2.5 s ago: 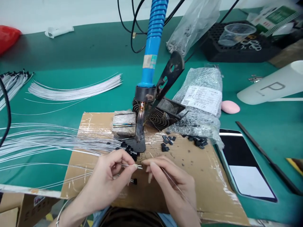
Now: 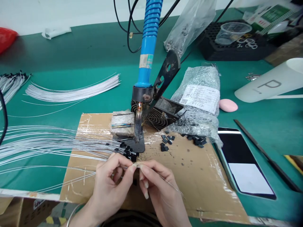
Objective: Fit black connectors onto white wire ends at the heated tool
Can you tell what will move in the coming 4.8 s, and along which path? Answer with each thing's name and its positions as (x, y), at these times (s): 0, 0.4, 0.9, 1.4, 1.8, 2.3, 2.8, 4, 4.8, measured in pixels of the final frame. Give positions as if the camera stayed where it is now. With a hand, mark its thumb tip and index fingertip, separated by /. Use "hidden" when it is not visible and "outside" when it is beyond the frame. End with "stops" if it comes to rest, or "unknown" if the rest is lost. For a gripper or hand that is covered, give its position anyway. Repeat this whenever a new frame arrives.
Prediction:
bunch of white wires: (80, 158) (80, 158) (80, 159) (80, 161) (81, 163) stops
thin silver solder wire: (166, 180) (163, 180) (165, 178) (166, 181) (168, 181) (168, 181) (166, 183) (166, 183) (187, 178)
left hand: (131, 164)/(132, 174) (132, 162)/(131, 174) (132, 160)/(130, 170) (132, 163)/(134, 171) (132, 164)/(135, 172) (132, 164)/(135, 171) (131, 164)/(134, 171) (132, 163)/(134, 171) (129, 157)/(130, 161)
right hand: (142, 164)/(137, 170) (143, 165)/(136, 164) (146, 163)/(139, 161) (139, 164)/(137, 169) (141, 164)/(139, 172) (142, 164)/(139, 172) (143, 165)/(138, 171) (143, 163)/(138, 170) (163, 150)/(163, 149)

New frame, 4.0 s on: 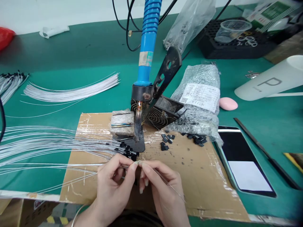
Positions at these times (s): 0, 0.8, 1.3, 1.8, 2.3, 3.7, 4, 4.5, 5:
bunch of white wires: (80, 165) (81, 164) (81, 161) (81, 161) (85, 157) (84, 151) (84, 148) (83, 145) (84, 144)
thin silver solder wire: (167, 183) (187, 177) (196, 181) (183, 183) (179, 177) (165, 177) (163, 176) (163, 171) (165, 171)
small black connector: hidden (164, 149) (160, 157) (158, 158) (147, 162) (139, 152) (138, 148) (135, 143) (136, 142)
left hand: (132, 163)/(134, 171) (129, 157)/(130, 161) (131, 158)/(131, 160) (134, 158)/(132, 163) (137, 161)/(136, 166) (132, 153)/(132, 158) (131, 149)/(132, 155) (131, 143)/(132, 149) (132, 142)/(133, 147)
right hand: (143, 163)/(138, 170) (163, 149)/(163, 148) (173, 157)/(169, 161) (162, 159)/(160, 159) (147, 156)/(147, 161) (157, 161)/(159, 176) (150, 159)/(153, 173) (148, 154)/(153, 167) (150, 152)/(154, 168)

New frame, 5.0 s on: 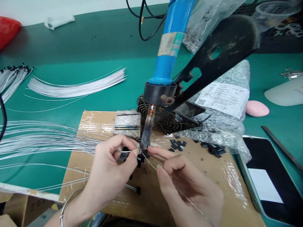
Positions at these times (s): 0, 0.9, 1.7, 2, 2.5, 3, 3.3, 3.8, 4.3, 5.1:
thin silver solder wire: (177, 189) (177, 189) (177, 191) (176, 192) (176, 192) (176, 193) (175, 192) (175, 194) stops
right hand: (158, 163)/(163, 183) (156, 163)/(161, 181) (157, 163)/(160, 180) (156, 163)/(159, 179) (155, 163)/(159, 180) (154, 163)/(158, 179) (153, 162)/(157, 178) (152, 163)/(156, 179) (152, 164)/(154, 177) (151, 164)/(153, 175)

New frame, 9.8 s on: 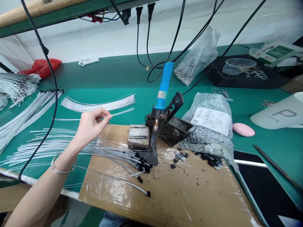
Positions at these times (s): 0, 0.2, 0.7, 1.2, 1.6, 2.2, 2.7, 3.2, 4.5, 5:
bunch of white wires: (78, 120) (93, 133) (98, 152) (105, 161) (104, 163) (105, 164) (106, 163) stops
thin silver solder wire: hidden hidden (178, 209) (175, 208) (159, 191) (202, 210) (185, 196) (185, 195) stops
left hand: (111, 116)/(110, 120) (112, 158)/(107, 163) (126, 176)/(121, 183) (150, 189)/(146, 200) (145, 174)/(143, 178) (151, 175)/(148, 183) (151, 176)/(149, 184) (149, 178)/(147, 188) (151, 179)/(148, 187) (152, 180)/(149, 189)

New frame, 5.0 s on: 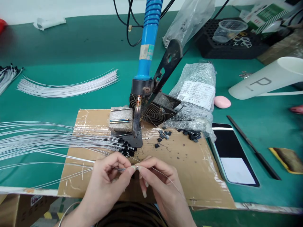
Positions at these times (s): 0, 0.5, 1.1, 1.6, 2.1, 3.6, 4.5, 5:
bunch of white wires: (78, 158) (77, 159) (78, 161) (78, 165) (77, 167) (77, 164) stops
thin silver solder wire: (166, 177) (165, 176) (165, 178) (164, 179) (162, 176) (166, 176) (178, 181) (183, 177)
left hand: (134, 166)/(131, 175) (132, 165)/(129, 174) (129, 165)/(129, 175) (131, 164)/(131, 172) (131, 162)/(131, 168) (131, 163)/(130, 171) (127, 158)/(128, 160) (127, 158)/(129, 163)
right hand: (139, 167)/(137, 172) (139, 167)/(135, 171) (141, 164)/(137, 172) (142, 166)/(136, 171) (141, 166)/(135, 166) (140, 164)/(139, 176) (158, 145)/(159, 144) (161, 149)/(159, 148)

